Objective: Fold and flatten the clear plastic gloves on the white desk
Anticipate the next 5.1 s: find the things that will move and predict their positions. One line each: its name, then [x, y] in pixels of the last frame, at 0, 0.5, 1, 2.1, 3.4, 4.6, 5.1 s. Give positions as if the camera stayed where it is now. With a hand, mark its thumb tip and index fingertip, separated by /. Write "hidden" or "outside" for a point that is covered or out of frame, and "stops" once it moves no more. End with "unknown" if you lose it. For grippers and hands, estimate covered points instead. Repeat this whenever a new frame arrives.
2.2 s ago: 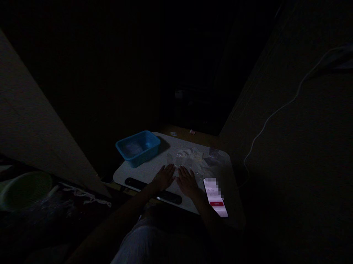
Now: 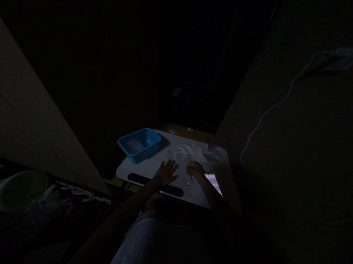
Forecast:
right hand: [188, 167]/[188, 162] [187, 171]/[184, 164] [191, 174]/[189, 169] [192, 180]/[188, 178] [189, 180]/[185, 176] [188, 182]/[183, 177] [186, 173]/[181, 168]

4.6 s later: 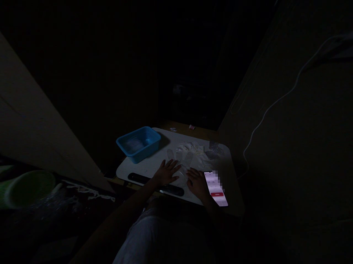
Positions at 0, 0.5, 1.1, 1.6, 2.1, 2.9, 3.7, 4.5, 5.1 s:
clear plastic glove: [181, 169] [181, 167] [180, 166] [180, 166] [180, 167] [178, 168] [179, 167] [177, 162] [178, 166]
right hand: [189, 180]/[184, 175] [186, 172]/[181, 166] [184, 170]/[178, 164] [185, 170]/[179, 163] [193, 174]/[188, 167] [191, 183]/[185, 175] [189, 181]/[183, 176] [184, 174]/[176, 170] [185, 171]/[182, 173]

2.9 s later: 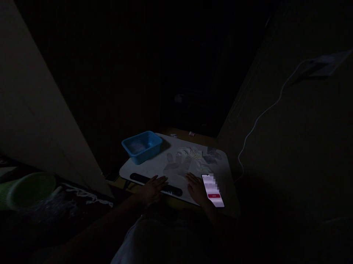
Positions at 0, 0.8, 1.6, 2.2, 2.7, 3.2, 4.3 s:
left hand: [160, 193]/[169, 184] [165, 182]/[173, 173] [171, 178]/[176, 178] [171, 169]/[168, 176] [170, 168]/[169, 171] [169, 176]/[168, 176] [169, 171]/[168, 171]
right hand: [190, 185]/[184, 177] [187, 183]/[182, 179] [183, 176]/[176, 173] [184, 173]/[181, 175] [188, 175]/[187, 175] [189, 174]/[189, 173] unknown

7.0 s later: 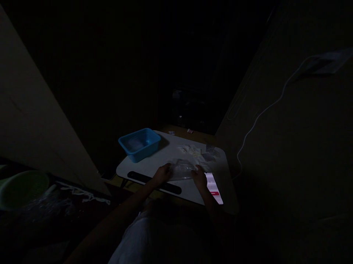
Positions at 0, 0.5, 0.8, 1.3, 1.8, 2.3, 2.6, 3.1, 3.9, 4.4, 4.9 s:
left hand: [170, 171]/[172, 165] [171, 173]/[173, 162] [170, 173]/[174, 163] [175, 176]/[180, 167] [175, 175]/[178, 167] [173, 175]/[175, 166] [172, 176]/[174, 167] [173, 176]/[174, 167] [173, 176]/[173, 167] [172, 176]/[173, 167] [174, 172]/[177, 163]
right hand: [194, 171]/[195, 166] [195, 175]/[193, 170] [194, 176]/[192, 171] [193, 177]/[191, 172] [194, 177]/[191, 172] [193, 177]/[191, 170] [173, 179]/[175, 169] [184, 181]/[190, 172] [179, 176]/[182, 167] unknown

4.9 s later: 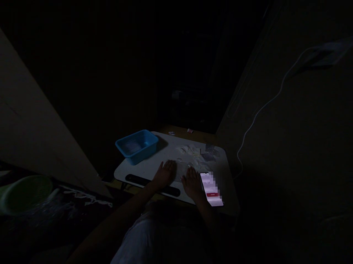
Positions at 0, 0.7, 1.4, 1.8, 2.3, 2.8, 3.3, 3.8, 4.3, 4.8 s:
left hand: [172, 173]/[175, 164] [175, 172]/[175, 164] [175, 173]/[174, 164] [175, 173]/[174, 164] [175, 174]/[171, 164] [175, 173]/[171, 164] [172, 169]/[174, 162] [181, 173]/[184, 166] [174, 170]/[174, 162] [174, 170]/[174, 161]
right hand: [182, 177]/[188, 169] [182, 177]/[188, 169] [186, 176]/[189, 167] [178, 173]/[180, 165] [181, 172]/[187, 165] stops

